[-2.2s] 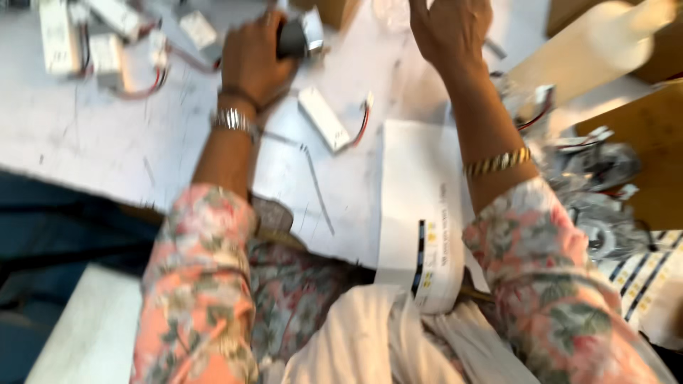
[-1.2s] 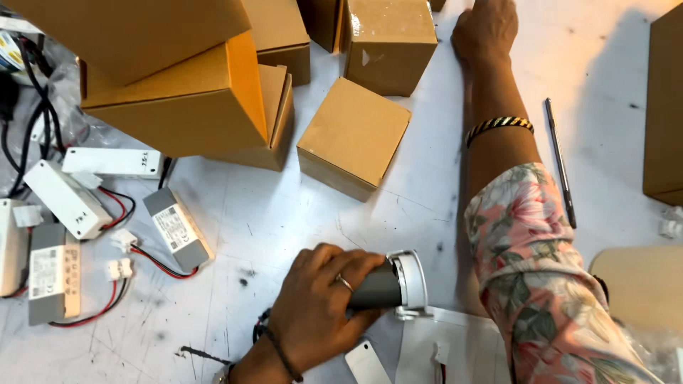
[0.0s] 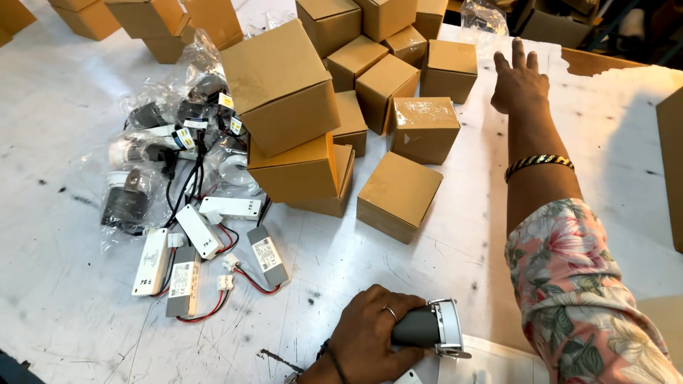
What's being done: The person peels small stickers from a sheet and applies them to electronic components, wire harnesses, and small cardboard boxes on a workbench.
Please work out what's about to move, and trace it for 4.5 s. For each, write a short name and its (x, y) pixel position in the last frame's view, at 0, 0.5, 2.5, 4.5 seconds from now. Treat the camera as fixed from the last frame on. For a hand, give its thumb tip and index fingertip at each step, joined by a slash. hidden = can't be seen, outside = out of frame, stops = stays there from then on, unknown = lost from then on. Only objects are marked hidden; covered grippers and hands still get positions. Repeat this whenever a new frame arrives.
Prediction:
dark grey spotlight with white rim and wired driver: (427, 326) (432, 326) (402, 294) (417, 286)
left hand: (422, 355)/(421, 305) (424, 355)/(426, 304) (404, 320)/(394, 277) (419, 311)/(409, 268)
right hand: (506, 96)/(497, 52) (501, 102)/(489, 66) (470, 44)/(477, 44) unknown

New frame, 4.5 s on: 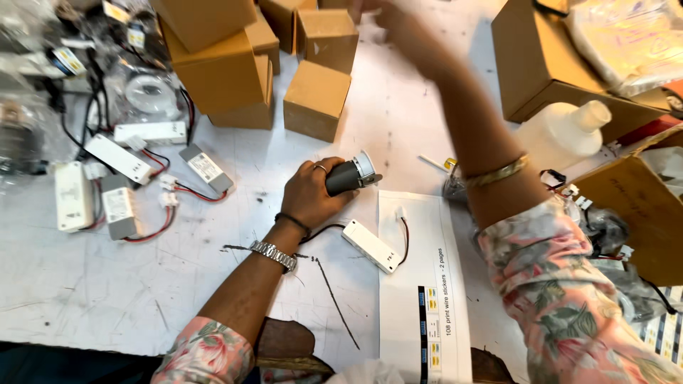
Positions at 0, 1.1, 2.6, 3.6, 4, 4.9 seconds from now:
dark grey spotlight with white rim and wired driver: (350, 175) (368, 179) (384, 173) (377, 166) (417, 287) outside
clear plastic bag: hidden hidden hidden hidden (392, 187) outside
left hand: (354, 193)/(342, 163) (335, 187)/(326, 161) (346, 184)/(334, 153) (377, 183)/(362, 147) (330, 284)/(315, 241) (497, 330)/(462, 287)

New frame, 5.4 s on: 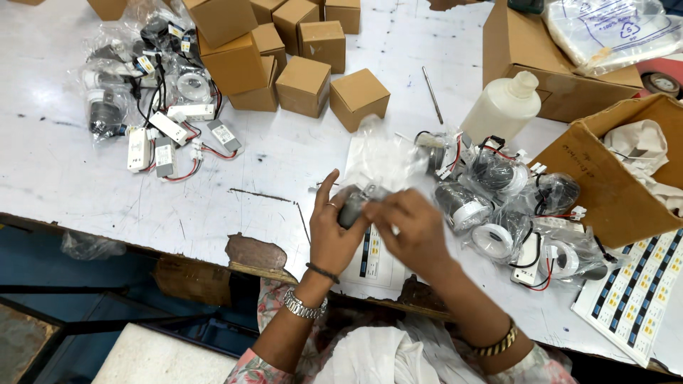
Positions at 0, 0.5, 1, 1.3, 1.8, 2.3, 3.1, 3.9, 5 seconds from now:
dark grey spotlight with white rim and wired driver: (357, 203) (375, 178) (352, 134) (270, 142) (167, 97) (181, 98) (212, 99) hidden hidden
clear plastic bag: (380, 158) (382, 172) (352, 128) (272, 138) (169, 94) (182, 95) (212, 97) hidden hidden
white, nearly empty sticker sheet: (374, 229) (374, 229) (374, 229) (374, 229) (374, 229) (374, 229) (395, 235) (456, 257) (438, 273)
small black, blue and yellow wire sticker: hidden hidden hidden hidden hidden hidden (408, 252) (470, 263) (453, 292)
left hand: (370, 214)/(354, 188) (366, 198)/(352, 175) (350, 168)/(332, 141) (262, 161)/(255, 149) (166, 118)/(141, 107) (231, 145)/(227, 136) (383, 218)/(349, 182) (450, 265)/(464, 252) (439, 265)/(446, 244)
right hand: (374, 213)/(369, 204) (359, 232)/(358, 208) (345, 182)/(340, 172) (302, 210)/(292, 206) (457, 276)/(453, 264) (513, 295)/(512, 284) (422, 272)/(426, 242) (486, 272)/(506, 234) (465, 290)/(472, 284)

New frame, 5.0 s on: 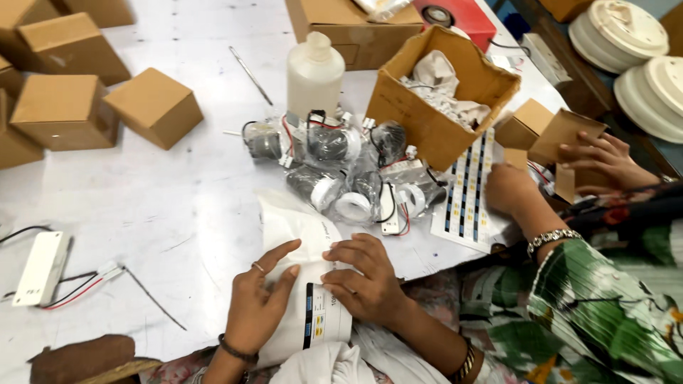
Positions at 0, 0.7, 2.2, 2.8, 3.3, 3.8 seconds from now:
white, nearly empty sticker sheet: (299, 279) (245, 247) (234, 239) stops
small black, blue and yellow wire sticker: (315, 297) (442, 217) (421, 219) (397, 265) (397, 272) (382, 274)
bagged spotlight with white rim and wired driver: (356, 201) (356, 201) (337, 207) (333, 223) (341, 218) (340, 225)
left hand: (296, 271)/(297, 245) (237, 251)/(230, 236) (343, 225)/(364, 220) (360, 266)/(365, 252) (372, 283)/(370, 248) (357, 248)/(374, 259)
right hand: (326, 286)/(329, 279) (424, 223)/(448, 205) (379, 264)/(437, 248) (374, 316)/(414, 284) (413, 265)/(414, 266) (401, 267)/(405, 270)

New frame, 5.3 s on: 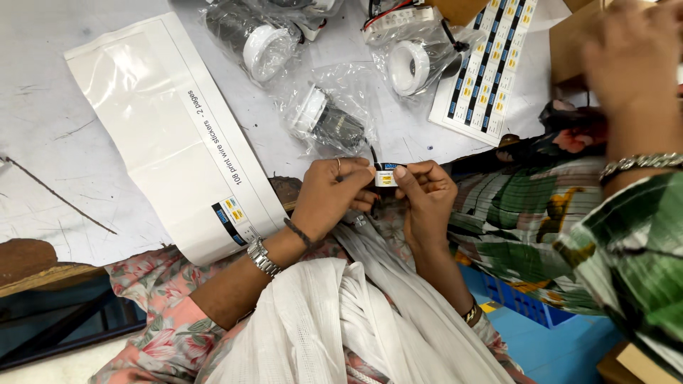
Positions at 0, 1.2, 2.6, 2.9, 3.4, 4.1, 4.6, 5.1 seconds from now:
small black, blue and yellow wire sticker: (386, 175) (383, 169) (377, 181) (380, 180) (385, 179) (392, 177) (394, 167) (383, 162)
bagged spotlight with white rim and wired driver: (329, 119) (325, 122) (317, 130) (328, 153) (336, 143) (352, 134) (352, 123) (337, 120)
left hand: (369, 171)/(374, 173) (387, 172)/(377, 187) (371, 179)/(371, 172) (379, 191)/(372, 194) (376, 182)/(376, 178) (378, 184)/(378, 168) (385, 196)/(360, 193) (376, 185)/(361, 182)
right hand: (398, 171)/(405, 172) (395, 169)/(402, 169) (393, 172)/(393, 169) (373, 158)/(370, 152) (382, 154)/(382, 139) (449, 172)/(447, 164) outside (413, 132)/(416, 110)

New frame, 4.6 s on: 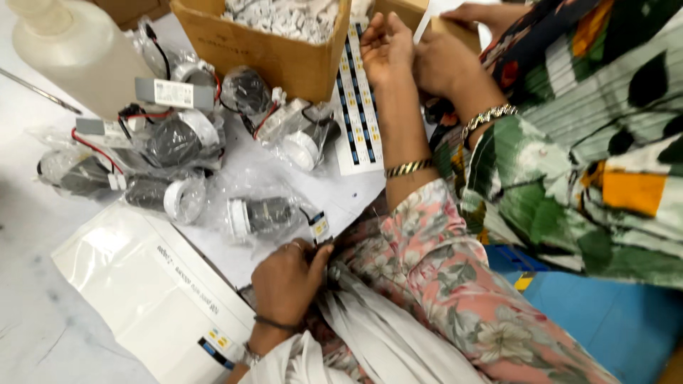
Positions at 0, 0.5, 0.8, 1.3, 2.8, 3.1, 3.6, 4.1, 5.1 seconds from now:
small black, blue and yellow wire sticker: (319, 226) (305, 230) (306, 227) hidden hidden outside outside stops
bagged spotlight with white rim and wired driver: (259, 217) (243, 224) (255, 213) (274, 215) hidden outside outside stops
small brown cardboard box: outside outside outside outside outside outside outside outside (70, 370)
left hand: (328, 250)/(309, 258) (311, 249)/(299, 252) (309, 244)/(297, 237) (326, 247)/(319, 237) unknown
right hand: (393, 8)/(390, 3) (320, 190)/(314, 172) (310, 217)/(288, 193) (323, 233)/(309, 230) (144, 339)/(102, 353) outside outside (120, 208)/(90, 157) (180, 333)/(144, 250)

